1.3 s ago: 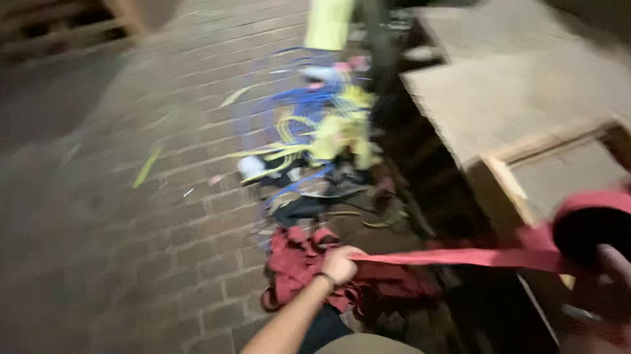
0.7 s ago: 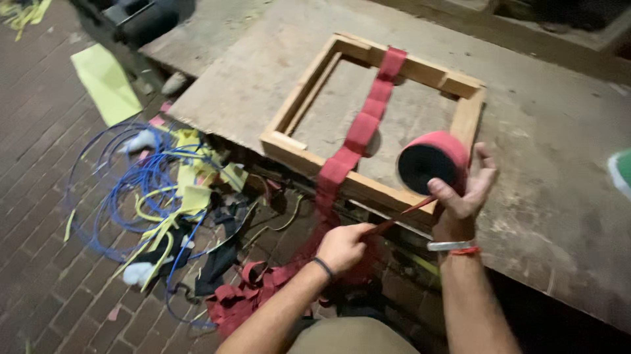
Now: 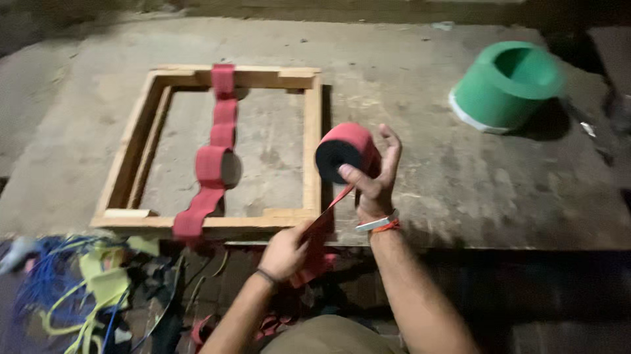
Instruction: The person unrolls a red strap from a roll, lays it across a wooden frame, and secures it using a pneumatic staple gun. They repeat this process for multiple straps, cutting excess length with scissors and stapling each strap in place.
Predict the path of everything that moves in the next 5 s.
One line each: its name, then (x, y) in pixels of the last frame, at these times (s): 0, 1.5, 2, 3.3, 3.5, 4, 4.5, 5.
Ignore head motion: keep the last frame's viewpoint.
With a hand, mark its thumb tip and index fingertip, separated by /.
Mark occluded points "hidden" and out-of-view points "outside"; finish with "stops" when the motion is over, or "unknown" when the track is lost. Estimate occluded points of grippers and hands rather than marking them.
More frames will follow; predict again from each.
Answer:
red webbing strap roll: (346, 154) (411, 170) (325, 153) (241, 90) (236, 101) (261, 100) (311, 55) (321, 39)
left hand: (303, 242)/(309, 223) (236, 263)/(256, 244) (257, 230)/(269, 215) (240, 193)/(229, 175) (249, 175)/(247, 158) (258, 172)/(234, 150) (244, 191)/(222, 174) (234, 197)/(226, 185)
right hand: (348, 173)/(381, 131) (394, 177)/(425, 149) (314, 162)/(334, 131) (246, 84)/(237, 73) (243, 96)/(238, 77) (271, 89)/(265, 73) (313, 50)/(309, 42) (319, 37)/(314, 30)

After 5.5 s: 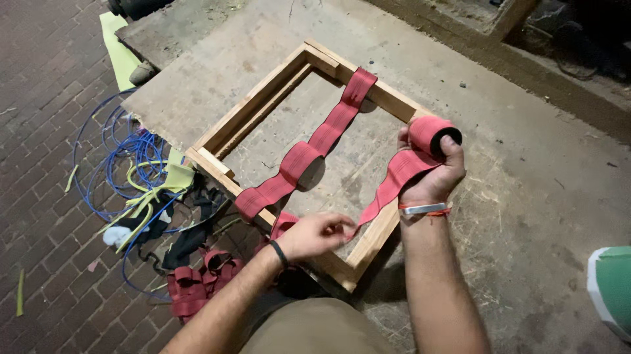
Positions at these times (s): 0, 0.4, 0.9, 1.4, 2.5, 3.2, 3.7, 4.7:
red webbing strap roll: (433, 138) (442, 136) (432, 146) (516, 169) (377, 199) (318, 210) (325, 198) (325, 198)
left hand: (342, 241)/(347, 228) (258, 251)/(248, 244) (344, 216)/(349, 209) (350, 188)/(341, 162) (383, 193)/(387, 196) (369, 183)/(368, 157) (371, 290)/(385, 269) (329, 322)/(356, 314)
right hand: (435, 145)/(435, 125) (452, 136)/(443, 126) (439, 149)/(449, 137) (534, 167)/(529, 165) (490, 229)/(475, 236) outside/(415, 342) (358, 352)/(369, 350) outside

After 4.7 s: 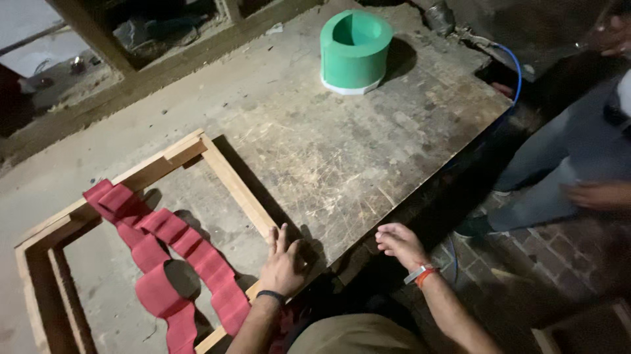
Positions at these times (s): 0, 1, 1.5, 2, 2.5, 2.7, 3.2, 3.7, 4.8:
large metal scissors: hidden (623, 61) (623, 61) (623, 61) (428, 84) (408, 105) (374, 141) (375, 160) (373, 157)
left hand: (303, 267)/(302, 241) (327, 245)/(312, 230) (350, 228)/(344, 217) (360, 202)/(354, 197) (371, 217)/(363, 214) (373, 210)/(365, 208) (357, 211)/(352, 205) (344, 202)/(349, 201) (367, 183)/(370, 178)
right hand: (379, 235)/(378, 231) (478, 177)/(473, 177) (505, 175)/(502, 177) (452, 124)/(450, 119) (441, 102)/(441, 99) (417, 131)/(414, 128) (370, 195)/(363, 177) (365, 191)/(370, 192) (389, 186)/(397, 166)

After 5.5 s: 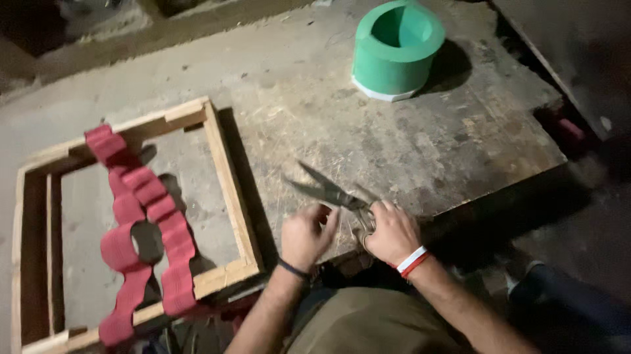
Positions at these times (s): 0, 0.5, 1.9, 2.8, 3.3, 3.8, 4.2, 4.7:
large metal scissors: (345, 201) (366, 215) hidden hidden hidden hidden hidden hidden
left hand: (339, 213)/(330, 211) (355, 214)/(347, 212) outside outside outside outside outside outside
right hand: (361, 230)/(372, 215) (382, 240)/(381, 224) outside outside outside outside outside outside

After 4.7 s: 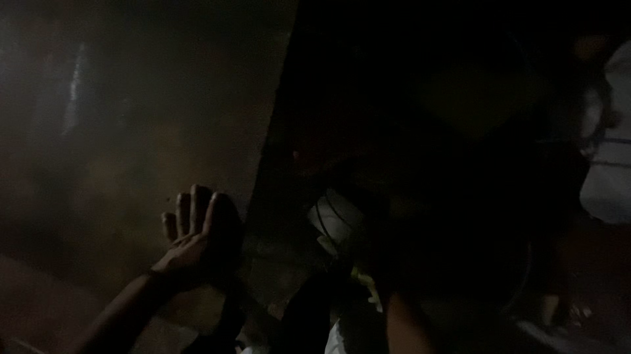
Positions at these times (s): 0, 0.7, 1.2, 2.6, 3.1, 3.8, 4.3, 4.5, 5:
left hand: (244, 237)/(224, 187) (228, 242)/(206, 198) (159, 352)/(175, 313) outside outside outside outside outside outside
right hand: (373, 223)/(377, 218) (337, 225)/(342, 226) (313, 264)/(323, 268) outside outside outside outside outside outside

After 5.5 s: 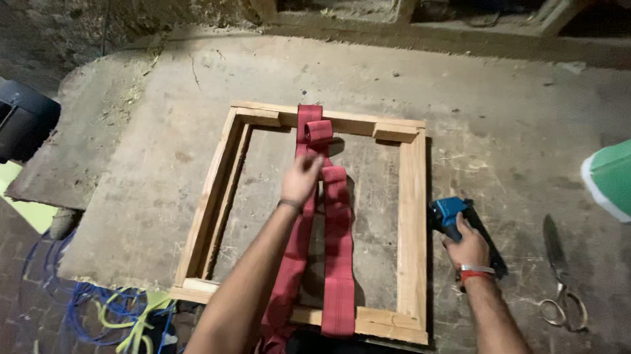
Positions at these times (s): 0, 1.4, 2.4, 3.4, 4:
red webbing strap roll: (336, 211) (374, 188) (366, 193) (379, 171) (381, 168)
blue pneumatic staple gun: (459, 226) (468, 226) (468, 226) (448, 235) (434, 128)
left hand: (322, 156)/(315, 155) (380, 204)/(377, 182) (375, 202)/(377, 186) (391, 125)/(388, 125) (393, 128)/(386, 126)
right hand: (439, 235)/(456, 210) (404, 186)/(397, 183) (391, 199)/(393, 182) (440, 263)/(462, 231) (424, 144)/(428, 147)

